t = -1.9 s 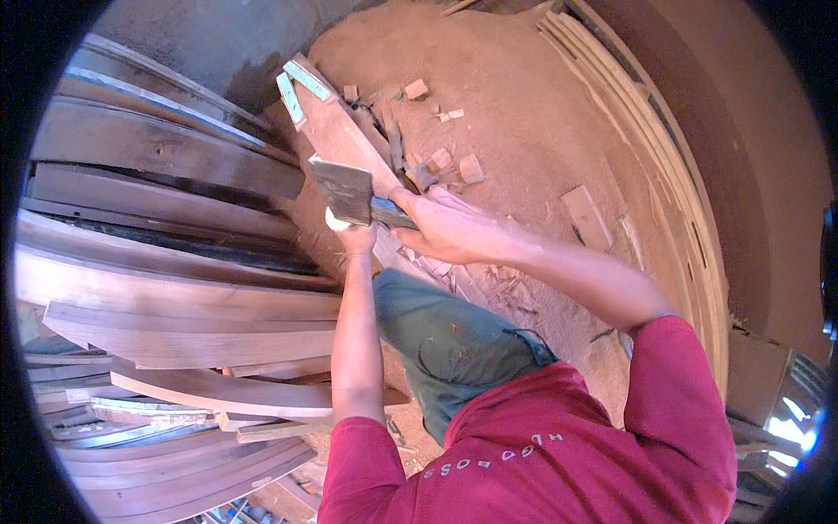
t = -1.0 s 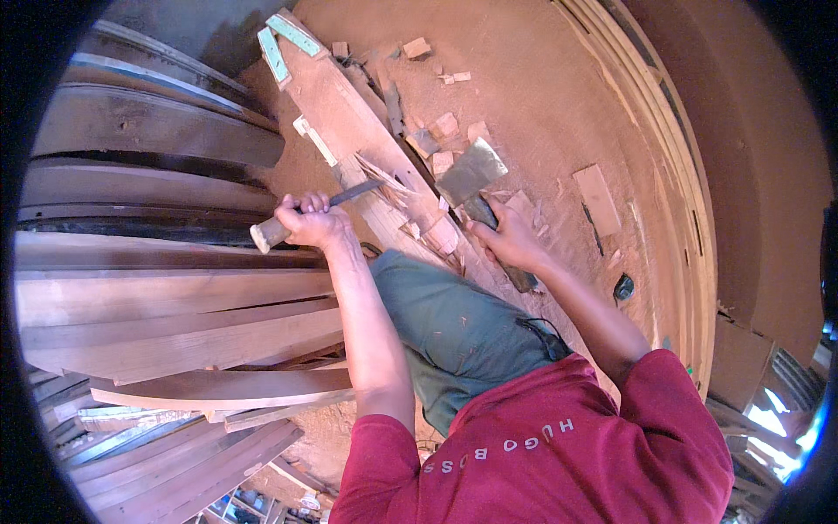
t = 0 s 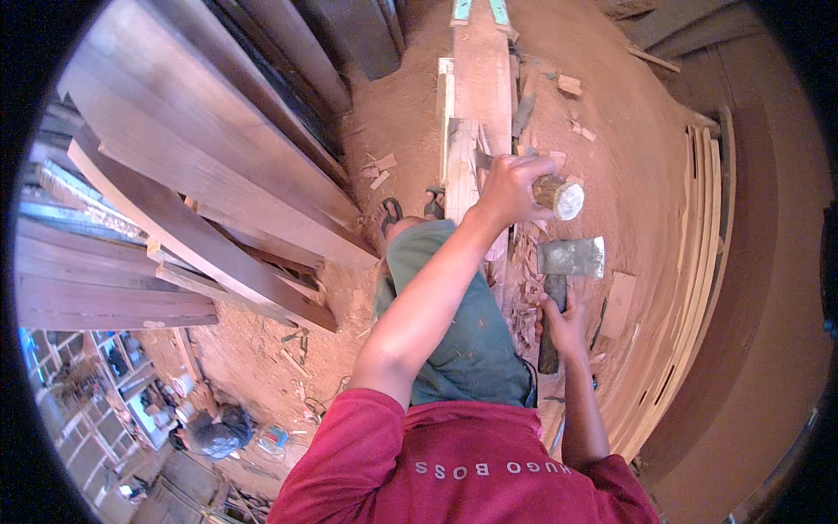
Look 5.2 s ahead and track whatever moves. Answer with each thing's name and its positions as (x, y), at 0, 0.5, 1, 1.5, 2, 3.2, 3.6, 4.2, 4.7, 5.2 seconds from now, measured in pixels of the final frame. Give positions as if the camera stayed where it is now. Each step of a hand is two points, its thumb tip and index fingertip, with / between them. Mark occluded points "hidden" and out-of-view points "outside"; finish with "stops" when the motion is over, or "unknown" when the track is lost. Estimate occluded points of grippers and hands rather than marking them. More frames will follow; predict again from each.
hatchet with dark handle: (560, 279) (552, 273) (552, 278) (765, 383) (704, 268) (628, 297) (589, 308) (568, 297) (561, 301) hidden
chisel with wooden handle: (534, 186) (534, 178) (524, 178) (520, 177) (510, 171) (523, 180) (506, 135) (524, 166) (516, 164) (511, 156)
left hand: (554, 205)/(553, 177) (553, 201)/(547, 174) (553, 195)/(540, 172) (548, 194)/(535, 170) (536, 185)/(519, 167) (545, 191)/(533, 167) (537, 140)/(524, 119) (546, 181)/(535, 157) (546, 180)/(529, 157) (544, 173)/(526, 145)
right hand: (544, 298)/(547, 299) (537, 296)/(539, 297) (537, 297)/(539, 297) (711, 341)/(711, 331) (675, 316)/(687, 305) (588, 315)/(591, 319) (557, 331)/(562, 330) (542, 322)/(547, 325) (540, 327)/(546, 323) unknown

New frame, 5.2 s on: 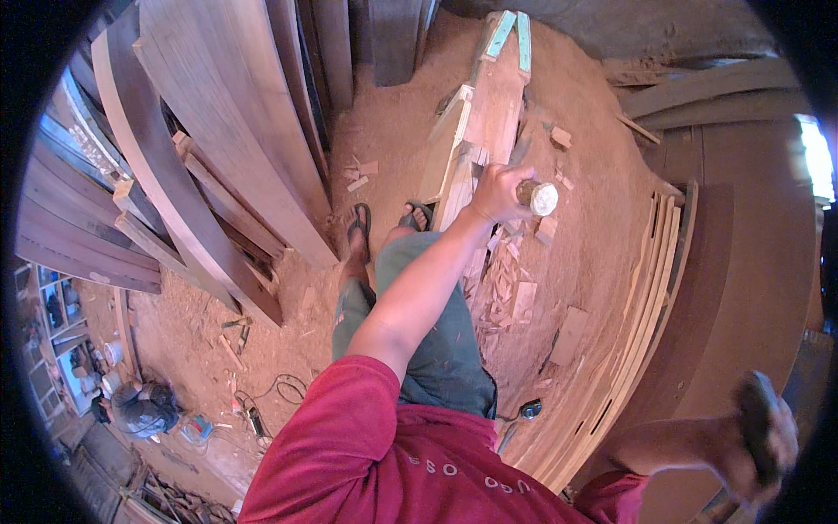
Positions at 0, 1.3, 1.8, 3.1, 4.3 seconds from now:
hatchet with dark handle: (759, 426) (572, 272) (545, 336) (589, 154) (529, 244)
chisel with wooden handle: (521, 190) (531, 195) (527, 192) (482, 130) (440, 133)
left hand: (544, 211)/(537, 184) (542, 210)/(533, 187) (540, 203)/(538, 180) (508, 132)/(504, 124) (437, 108)/(430, 116)
right hand: (762, 440)/(766, 422) (565, 295)/(572, 295) (517, 359)/(516, 363) (596, 189)/(606, 167) (506, 275)/(511, 267)

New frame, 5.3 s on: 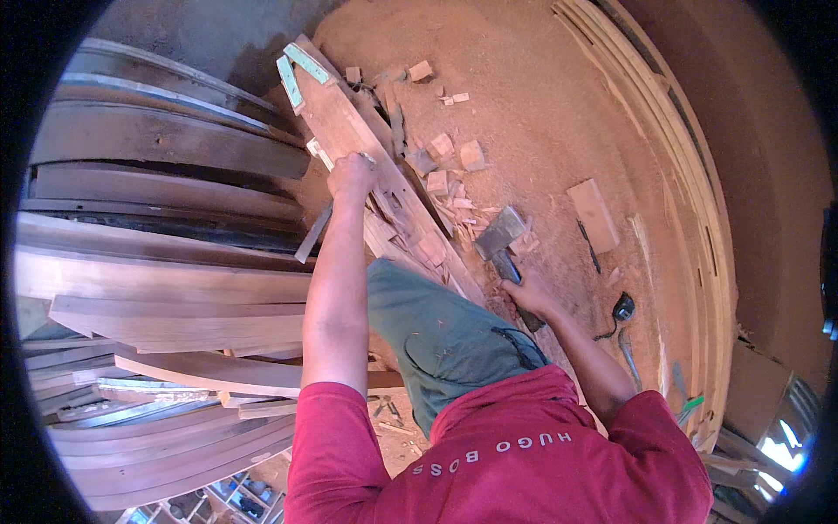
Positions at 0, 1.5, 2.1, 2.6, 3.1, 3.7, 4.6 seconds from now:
hatchet with dark handle: (503, 254) (503, 255) (491, 245) (264, 105) (297, 163) (461, 200) (478, 238)
chisel with wooden handle: (333, 204) (304, 187) (312, 180) (312, 168) (319, 176) (283, 204) (327, 192)
left hand: (370, 168)/(358, 165) (312, 164)/(308, 170) (327, 167)/(324, 167) (325, 154)/(320, 156) (333, 156)/(327, 152) (268, 192)/(268, 200) (338, 170)/(331, 175)
right hand: (501, 283)/(504, 267) (507, 283)/(506, 260) (495, 279)/(496, 265) (304, 165)/(298, 127) (343, 170)/(340, 137) (470, 241)/(476, 228) (485, 275)/(488, 268)

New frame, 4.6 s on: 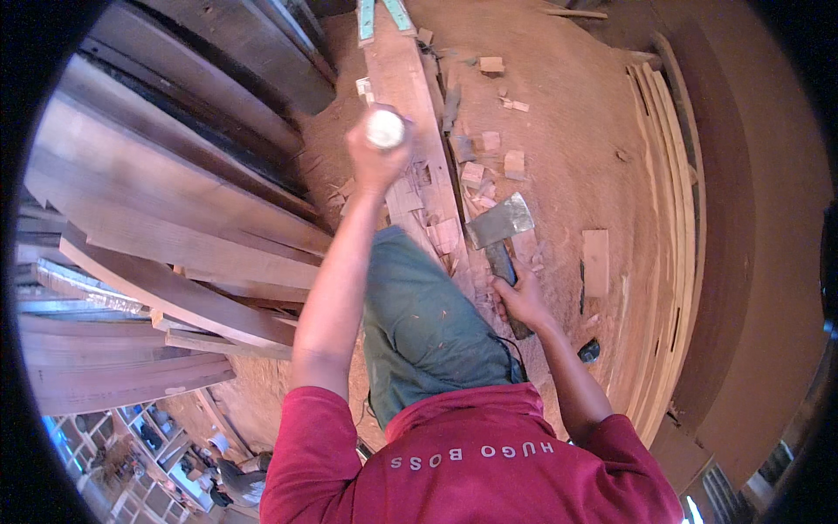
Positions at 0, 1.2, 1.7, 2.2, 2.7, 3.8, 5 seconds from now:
hatchet with dark handle: (499, 244) hidden (701, 210) (550, 172) (417, 2) (509, 207) (524, 272)
chisel with wooden handle: (388, 136) (430, 138) (425, 126) (363, 110) (359, 111) (363, 138) (476, 228)
left hand: (410, 120)/(401, 122) (456, 140)/(439, 126) (429, 124)/(413, 108) (385, 97)/(379, 98) (379, 96)/(374, 97) (345, 116)/(348, 124) (489, 244)/(492, 223)
right hand: (493, 281)/(496, 275) (802, 317)/(816, 270) (603, 225)/(616, 215) (524, 214)/(533, 195) (420, 89)/(442, 52) (507, 244)/(514, 233) (515, 301)/(517, 294)

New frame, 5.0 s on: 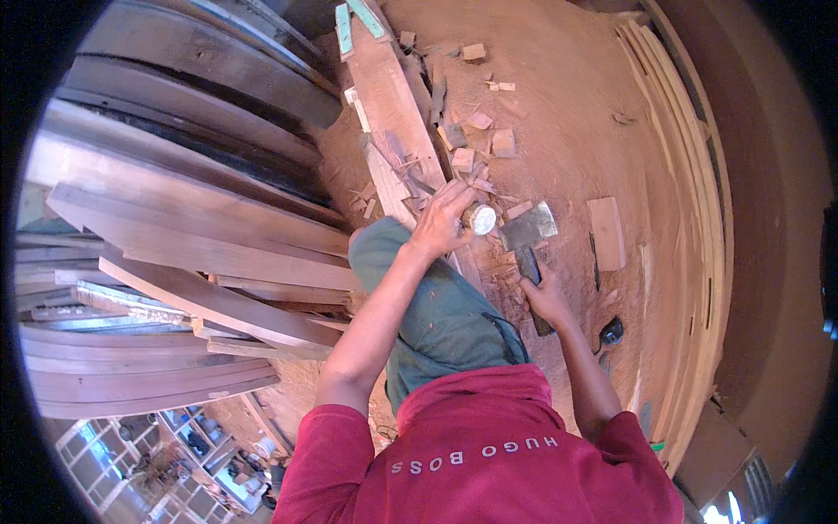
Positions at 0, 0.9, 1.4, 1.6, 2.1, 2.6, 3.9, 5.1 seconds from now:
hatchet with dark handle: (526, 249) (460, 250) (473, 241) (460, 263) (459, 258) (529, 258) (517, 209) (530, 242)
chisel with wooden handle: (458, 207) (416, 204) (415, 206) (422, 209) (420, 217) (415, 205) (422, 215) (438, 192)
left hand: (474, 222)/(472, 200) (446, 213)/(438, 206) (438, 221)/(430, 212) (441, 222)/(434, 213) (439, 241)/(432, 214) (432, 224)/(430, 224) (448, 222)/(440, 220) (454, 200)/(447, 184)
right hand: (519, 280)/(523, 273) (476, 284)/(484, 260) (481, 287)/(486, 264) (479, 294)/(483, 277) (479, 299)/(486, 275) (519, 289)/(525, 281) (504, 236)/(509, 232) (524, 277)/(526, 265)

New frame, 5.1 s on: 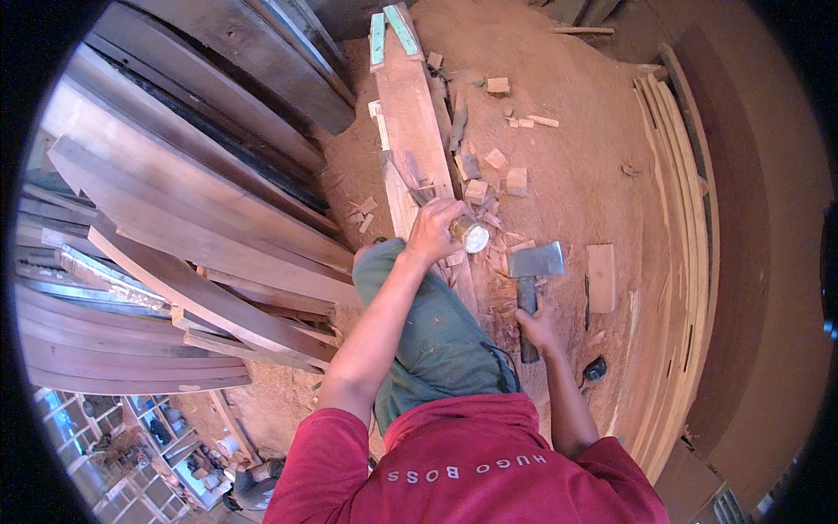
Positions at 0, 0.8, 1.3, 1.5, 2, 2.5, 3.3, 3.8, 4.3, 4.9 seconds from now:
hatchet with dark handle: (529, 279) (614, 406) (576, 394) (507, 273) (544, 292) (516, 292) stops
chisel with wooden handle: (454, 221) (436, 226) (439, 222) (438, 227) (470, 176) (359, 144) (399, 155) (414, 165) (412, 170) (419, 180)
left hand: (468, 232)/(464, 215) (448, 236)/(444, 223) (447, 234)/(445, 215) (453, 232)/(447, 215) (505, 177)/(502, 164) (391, 127)/(365, 121) (428, 155)/(419, 157) (436, 161)/(427, 170) (432, 165)/(424, 169) (437, 174)/(430, 176)
right hand: (520, 311)/(522, 301) (503, 343)/(507, 321) (492, 325)/(499, 310) (497, 300)/(505, 283) (522, 319)/(527, 316) (506, 322)/(508, 321) (508, 316)/(510, 314) stops

